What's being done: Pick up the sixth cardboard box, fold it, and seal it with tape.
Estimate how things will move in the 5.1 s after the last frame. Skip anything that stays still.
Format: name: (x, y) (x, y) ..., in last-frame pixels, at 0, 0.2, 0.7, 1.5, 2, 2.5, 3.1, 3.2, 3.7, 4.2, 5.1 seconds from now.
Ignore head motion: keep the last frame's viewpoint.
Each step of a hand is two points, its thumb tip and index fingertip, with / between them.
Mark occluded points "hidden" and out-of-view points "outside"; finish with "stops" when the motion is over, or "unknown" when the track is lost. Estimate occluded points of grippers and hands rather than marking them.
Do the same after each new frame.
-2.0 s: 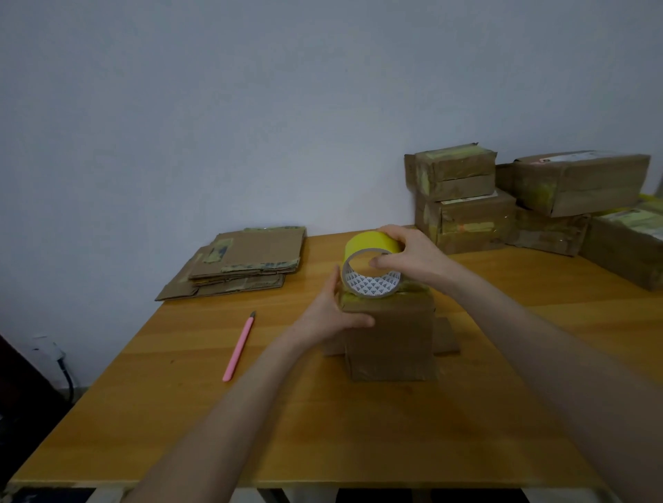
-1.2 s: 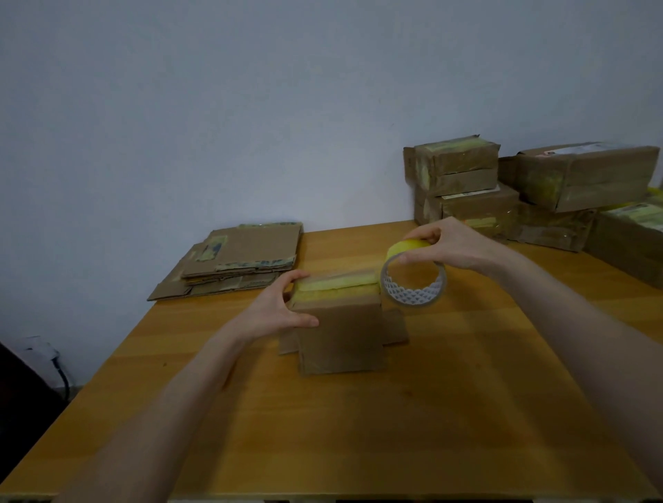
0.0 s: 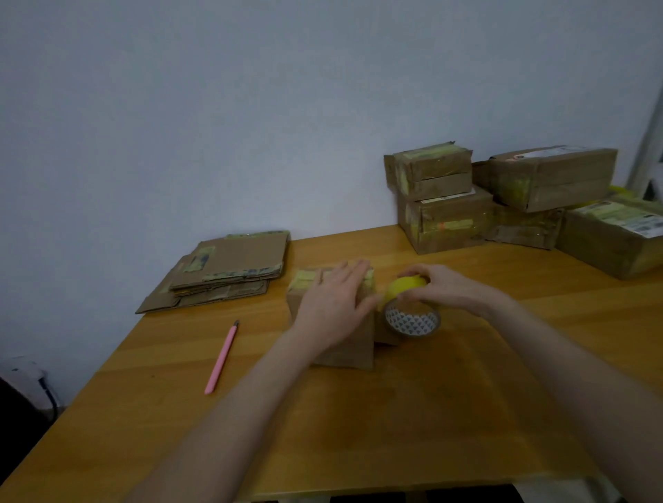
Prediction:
yellow tape roll: (411, 308) (417, 307) (425, 308) (418, 309) (422, 309) (423, 310) (422, 311) (423, 311) (419, 316) (416, 310) (422, 309)
pink utility knife: (222, 358) (222, 358) (222, 358) (243, 301) (392, 269) (381, 289) (395, 294) (398, 290) (392, 296) (380, 303) (397, 291)
left hand: (377, 290)/(366, 256) (372, 298)/(368, 266) (363, 302)/(357, 270) (238, 303)/(235, 304) (368, 271)/(357, 262) (361, 290)/(347, 289) (358, 292)/(365, 271) (363, 293)/(368, 267) (358, 313)/(366, 279) (356, 315)/(362, 285) (363, 294)/(364, 280)
right hand: (392, 297)/(394, 274) (408, 302)/(411, 277) (409, 301)/(416, 273) (400, 296)/(413, 279) (413, 281)/(422, 294) (408, 285)/(411, 287) (407, 287)/(409, 284) (408, 286)/(409, 285) (398, 309)/(407, 288) (400, 311)/(405, 271) (413, 311)/(421, 278)

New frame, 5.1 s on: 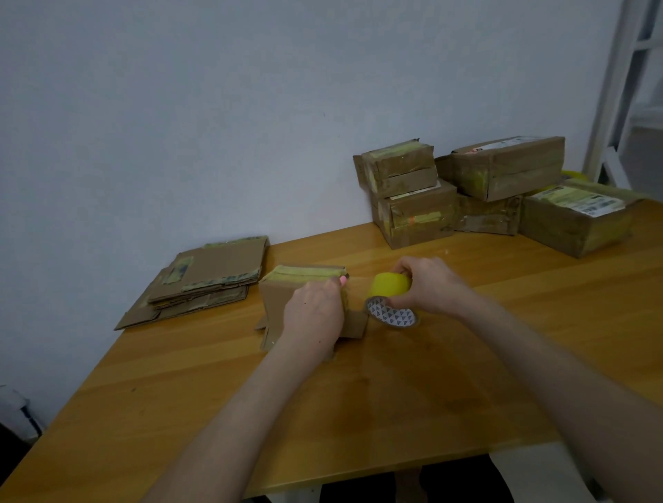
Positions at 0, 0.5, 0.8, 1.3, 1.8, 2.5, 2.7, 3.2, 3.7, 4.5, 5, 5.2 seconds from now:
yellow tape roll: (392, 300) (389, 300) (390, 301) (387, 301) (387, 301) (390, 301) (389, 300) (387, 297) (394, 301) (384, 298) (393, 289) (392, 279)
pink utility knife: (343, 281) (344, 278) (345, 281) hidden hidden hidden (346, 286) (347, 289) (347, 284) (350, 302) (352, 311) (396, 376)
small cardboard box with white label: (301, 308) (300, 308) (300, 309) (300, 310) (301, 309) (304, 305) (301, 309) (301, 309) (306, 310) (301, 309) (306, 294) (306, 294)
left hand: (333, 290)/(334, 277) (334, 288)/(337, 274) (336, 290)/(336, 291) (341, 281)/(337, 284) (340, 290)/(338, 291) (347, 289)/(344, 285) (346, 281)/(335, 292) (346, 283)/(335, 293) (342, 287)/(337, 283) (340, 305)/(335, 315) (343, 320)/(343, 311) (348, 291)/(345, 294)
right hand: (383, 302)/(390, 271) (379, 303)/(385, 277) (379, 303)/(382, 274) (376, 304)/(379, 272) (375, 303)/(379, 272) (377, 305)/(379, 272) (376, 305)/(377, 272) (372, 304)/(375, 269) (379, 305)/(384, 273) (369, 302)/(372, 269) (387, 293)/(396, 266) (395, 295)/(400, 261)

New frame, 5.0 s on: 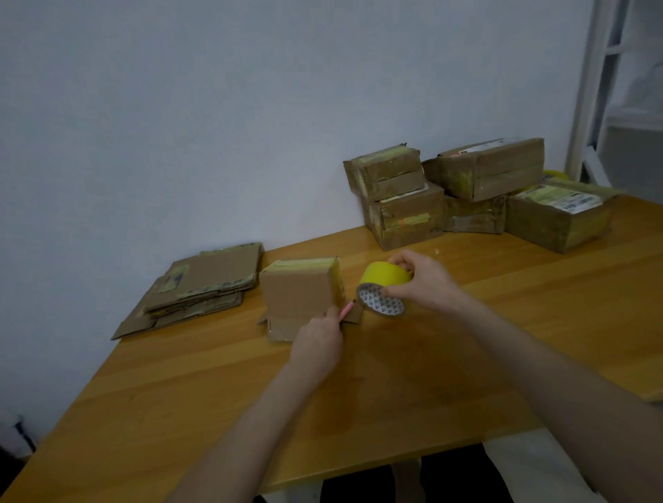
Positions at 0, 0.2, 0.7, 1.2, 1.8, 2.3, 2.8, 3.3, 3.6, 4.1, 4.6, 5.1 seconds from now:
yellow tape roll: (383, 288) (383, 279) (391, 270) (400, 274) (423, 264) (446, 259) (441, 259) (457, 261) (453, 287) (483, 298) stops
pink utility knife: (345, 311) (390, 373) (390, 373) (390, 373) (390, 373) (390, 373) (390, 373) (390, 373) (391, 371) (401, 308) (216, 322) (183, 372)
left hand: (337, 321)/(337, 312) (340, 292)/(338, 295) (369, 249)/(371, 250) (370, 249)/(375, 258) (400, 243)/(401, 242) (421, 234)/(422, 237) (417, 239)/(418, 237) (391, 228)/(390, 225) (405, 350)/(387, 343) (402, 292)/(398, 296) (222, 304)/(215, 302) (245, 271)/(243, 271)
right hand: (379, 293)/(387, 266) (386, 294)/(389, 261) (400, 294)/(400, 258) (405, 292)/(405, 259) (428, 282)/(434, 252) (454, 277)/(461, 245) (449, 276)/(454, 245) (454, 276)/(460, 244) (443, 298)/(446, 267) (418, 254)/(416, 242) (296, 275)/(318, 241) (311, 290)/(308, 273)

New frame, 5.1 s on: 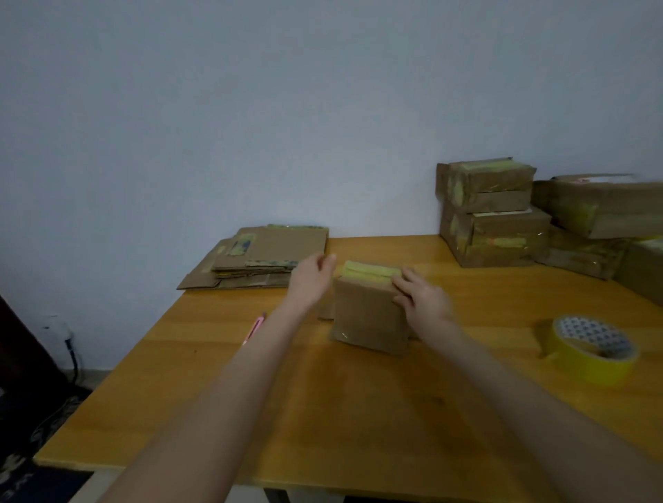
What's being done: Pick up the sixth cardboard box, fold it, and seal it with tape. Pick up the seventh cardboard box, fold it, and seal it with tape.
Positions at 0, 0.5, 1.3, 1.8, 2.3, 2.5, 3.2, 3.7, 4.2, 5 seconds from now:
small cardboard box with white label: (371, 307) (374, 306) (539, 275) (583, 281) stops
cardboard box with dark tape remnants: (272, 248) (272, 248) (272, 248) (272, 248) (272, 248) (278, 244) (292, 234) (312, 213) (414, 280) (395, 290)
left hand: (333, 255)/(326, 255) (355, 268)/(342, 277) (544, 270)/(534, 254) (446, 264)/(443, 239) (273, 251)/(263, 243) (277, 253)/(270, 251) (289, 255)/(283, 244) (269, 198)/(249, 203) (366, 256)/(348, 219) (349, 262)/(336, 243)
right hand: (396, 291)/(393, 273) (400, 274)/(405, 294) (583, 266)/(598, 231) (482, 251)/(489, 224) (327, 248)/(341, 248) (314, 244)/(323, 252) (322, 245)/(331, 244) (366, 239)/(367, 232) (427, 288)/(472, 252) (433, 260)/(421, 261)

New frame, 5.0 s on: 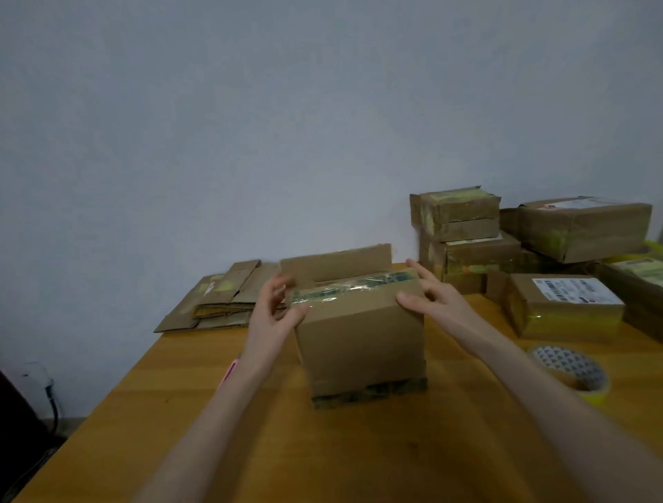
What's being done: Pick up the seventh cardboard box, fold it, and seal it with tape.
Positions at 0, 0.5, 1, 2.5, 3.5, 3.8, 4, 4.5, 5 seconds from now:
yellow tape roll: (571, 375) (571, 375) (571, 375) (571, 375) (361, 282) (350, 285) (348, 285) (335, 282) (335, 286)
cardboard box with dark tape remnants: (359, 332) (349, 335) (359, 334) (352, 343) stops
left hand: (314, 305)/(302, 285) (314, 308)/(319, 280) (331, 312)/(332, 282) (382, 323)/(379, 288) (341, 320)/(318, 283) (323, 256)/(325, 276) (324, 264)/(321, 276) (283, 282)/(285, 285) (275, 320)/(279, 323)
right hand: (394, 300)/(385, 300) (368, 306)/(359, 271) (375, 310)/(374, 280) (438, 320)/(449, 303) (351, 243)/(340, 253) (330, 247)/(325, 255) (324, 249)/(327, 259) (327, 281)/(327, 256) (333, 282)/(329, 263)

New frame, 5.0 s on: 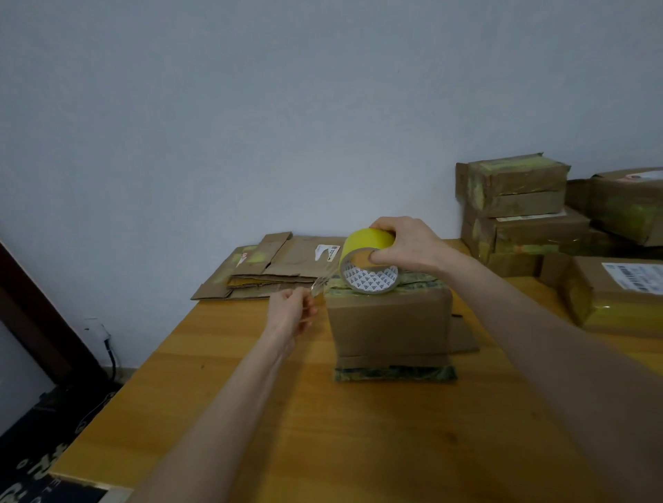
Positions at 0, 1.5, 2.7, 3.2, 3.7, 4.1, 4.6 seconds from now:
yellow tape roll: (370, 262) (435, 252) (476, 308) (477, 311) (493, 319) (486, 328) (490, 337)
cardboard box with dark tape remnants: (391, 325) (391, 319) (389, 317) stops
left hand: (306, 295)/(310, 299) (357, 308)/(352, 263) (335, 273)/(347, 292) (454, 293)/(448, 259) (440, 296)/(445, 262) (433, 297)/(443, 265) (434, 303)/(437, 265)
right hand: (369, 258)/(365, 238) (417, 244)/(417, 225) (460, 295)/(457, 269) (466, 301)/(467, 270) (479, 310)/(482, 278) (484, 322)/(494, 306) (467, 326)/(484, 298)

